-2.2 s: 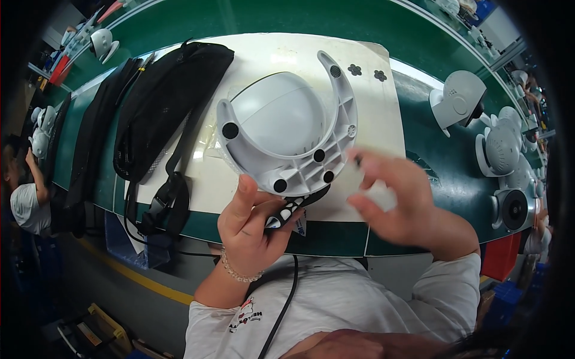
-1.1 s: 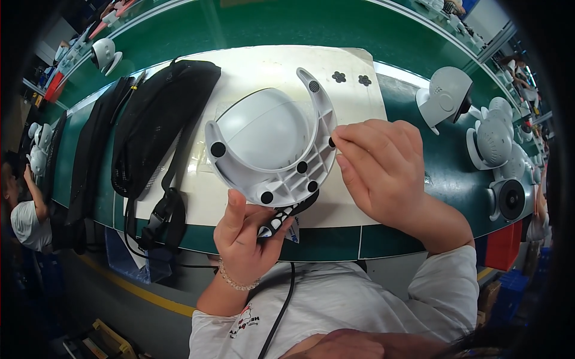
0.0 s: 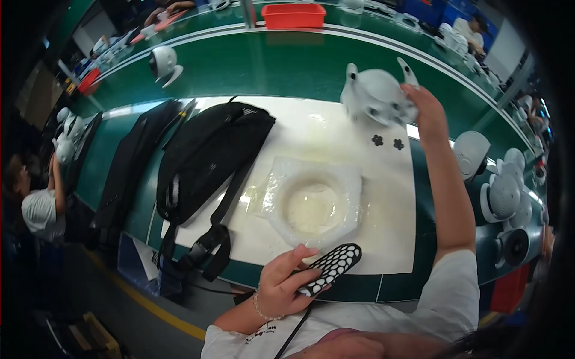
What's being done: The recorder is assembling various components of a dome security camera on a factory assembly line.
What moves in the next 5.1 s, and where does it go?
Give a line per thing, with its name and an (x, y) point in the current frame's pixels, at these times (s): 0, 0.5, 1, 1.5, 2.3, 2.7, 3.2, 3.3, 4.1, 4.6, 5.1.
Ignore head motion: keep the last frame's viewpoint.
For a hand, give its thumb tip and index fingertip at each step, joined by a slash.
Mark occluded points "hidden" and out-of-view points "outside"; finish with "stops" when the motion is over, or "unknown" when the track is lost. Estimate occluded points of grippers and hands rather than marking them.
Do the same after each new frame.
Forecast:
white dome camera with crescent stand: (377, 97) (424, 81) (491, 152) stops
white dome camera with crescent stand: (471, 153) (471, 153) (465, 157) (455, 155) (322, 201) stops
black sheet of adhesive foot pads: (331, 268) (329, 270) (323, 263) (327, 268) (303, 271) (314, 269) (321, 273) (318, 273) (318, 276) (324, 281) (320, 265)
round black foot pad: hidden hidden hidden hidden hidden hidden hidden hidden hidden (354, 263) (379, 240)
round black foot pad: hidden hidden hidden hidden hidden hidden hidden hidden (371, 251) (372, 261) (407, 225)
left hand: (321, 279)/(317, 269) (320, 283)/(316, 272) (314, 275)/(310, 265) (317, 276)/(312, 267) (290, 277)/(289, 261) (300, 279)/(295, 261) (320, 277)/(309, 268) (321, 277)/(311, 269) (321, 281)/(306, 269) (327, 281)/(313, 277) (321, 278)/(311, 273)
right hand: (404, 91)/(400, 95) (393, 111)/(397, 112) (444, 185)/(453, 180) (464, 202)/(463, 187) (366, 178)/(374, 146) (376, 223)/(369, 231) (357, 275)/(358, 263) (356, 275)/(360, 266) (364, 264)/(377, 255) (356, 275)/(367, 274) (365, 261)/(391, 239)

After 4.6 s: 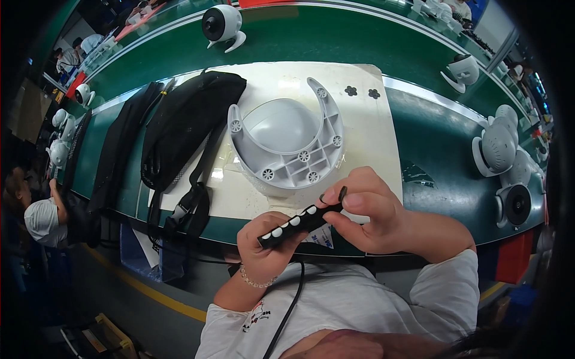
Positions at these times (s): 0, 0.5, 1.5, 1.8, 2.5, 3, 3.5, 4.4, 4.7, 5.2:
white dome camera with crescent stand: (285, 138) (285, 138) (271, 148) (269, 145) (282, 138) stops
black sheet of adhesive foot pads: (296, 224) (295, 212) (301, 216) (301, 214) (298, 210) (297, 211) (296, 208) (312, 213) (310, 206) (299, 226)
round black foot pad: (323, 198) (338, 163) (228, 101) (241, 122) (271, 174) stops
round black foot pad: (342, 193) (359, 138) (207, 72) (224, 87) (263, 125) (276, 149) (304, 166) (304, 157) stops
left hand: (305, 229)/(289, 224) (299, 226)/(286, 220) (299, 216)/(292, 205) (292, 220)/(292, 204) (290, 216)/(289, 202) (292, 210)/(287, 201) (292, 208)/(286, 199) (298, 220)/(300, 204) (309, 219)/(295, 207) (311, 233)/(290, 217)
right hand: (332, 216)/(332, 200) (333, 193)/(341, 147) (263, 126)/(217, 77) (269, 147)/(226, 142) (295, 176)/(277, 126) (304, 175)/(280, 150) (315, 189)/(291, 174) (320, 170)/(321, 155) (330, 192)/(325, 159) (333, 228)/(333, 205)

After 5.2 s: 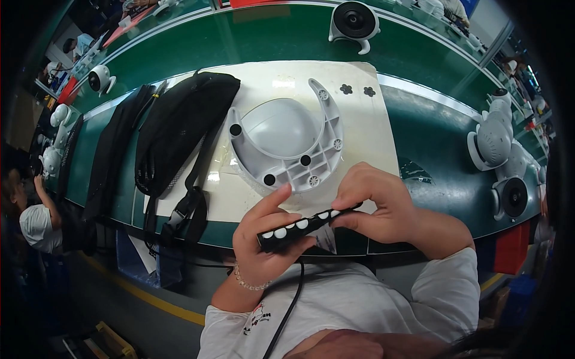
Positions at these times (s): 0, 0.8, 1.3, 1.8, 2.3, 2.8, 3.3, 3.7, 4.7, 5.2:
white dome camera with crescent stand: (354, 24) (375, 31) (419, 82) (423, 91) stops
black sheet of adhesive foot pads: (301, 228) (302, 224) (298, 222) (303, 224) (307, 224) (312, 221) (317, 223) (313, 230) (313, 222) (313, 218)
round black foot pad: hidden hidden hidden hidden hidden hidden hidden (347, 213) (335, 175) (332, 176)
round black foot pad: hidden hidden hidden hidden hidden (358, 215) (369, 184) (362, 204) (332, 238) (354, 199)
left hand: (313, 235)/(292, 219) (301, 237)/(286, 226) (299, 233)/(283, 219) (304, 237)/(287, 215) (311, 228)/(301, 222) (310, 226)/(302, 222) (316, 230)/(306, 227) (318, 234)/(311, 224) (297, 232)/(305, 211) (297, 230)/(304, 211)
right hand: (336, 229)/(336, 205) (381, 54)/(390, 53) (425, 109)/(430, 111) (346, 231)/(343, 199) (347, 215)/(351, 206) (352, 221)/(358, 219) (349, 220)/(358, 198) (348, 218)/(352, 198) (322, 237)/(313, 236) (335, 208)/(333, 206)

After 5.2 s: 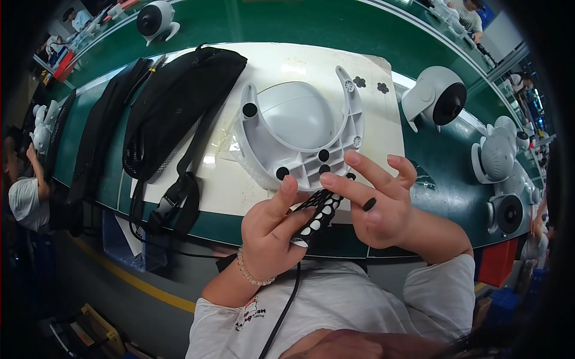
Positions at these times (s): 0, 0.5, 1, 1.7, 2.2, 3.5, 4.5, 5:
white dome camera with crescent stand: (299, 131) (299, 130) (295, 133) (295, 134) (295, 136) (390, 16) (422, 47) (422, 47)
white dome camera with crescent stand: (156, 21) (156, 21) (156, 21) (156, 21) (156, 21) (156, 21) outside (303, 171)
black sheet of adhesive foot pads: (316, 217) (321, 207) (318, 210) (317, 209) (316, 210) (245, 228) (233, 206) (302, 254)
round black foot pad: (350, 177) (369, 153) (355, 144) (356, 146) (356, 146) hidden hidden hidden
round black foot pad: (369, 205) (421, 123) (381, 85) (375, 102) (351, 88) hidden hidden hidden
left hand: (297, 228)/(309, 210) (302, 215)/(302, 209) (301, 217)/(302, 208) (299, 218)/(300, 209) (300, 217)/(299, 207) (241, 233)/(227, 226) (232, 215)/(219, 205) (286, 251)/(292, 245)
right hand: (346, 211)/(348, 211) (369, 169)/(409, 124) (362, 150)/(376, 97) (370, 127)/(378, 108) (359, 83)/(358, 96) (366, 23)/(368, 23) outside (302, 96)/(314, 125)

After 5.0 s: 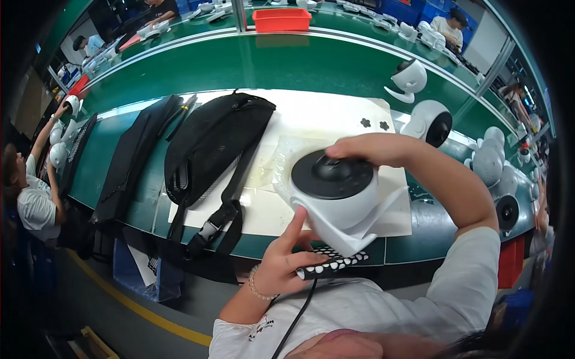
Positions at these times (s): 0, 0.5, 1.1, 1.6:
white dome camera with crescent stand: (337, 193) (325, 178) (332, 173) (332, 173)
black sheet of adhesive foot pads: (332, 264) (320, 236) (319, 240) (329, 236)
left hand: (318, 264)/(325, 256) (315, 243)/(304, 234) (318, 253)/(300, 234) (324, 246)/(318, 235)
right hand: (328, 140)/(334, 162) (370, 183)/(361, 169) (367, 230)/(377, 199) (358, 242)/(357, 206)

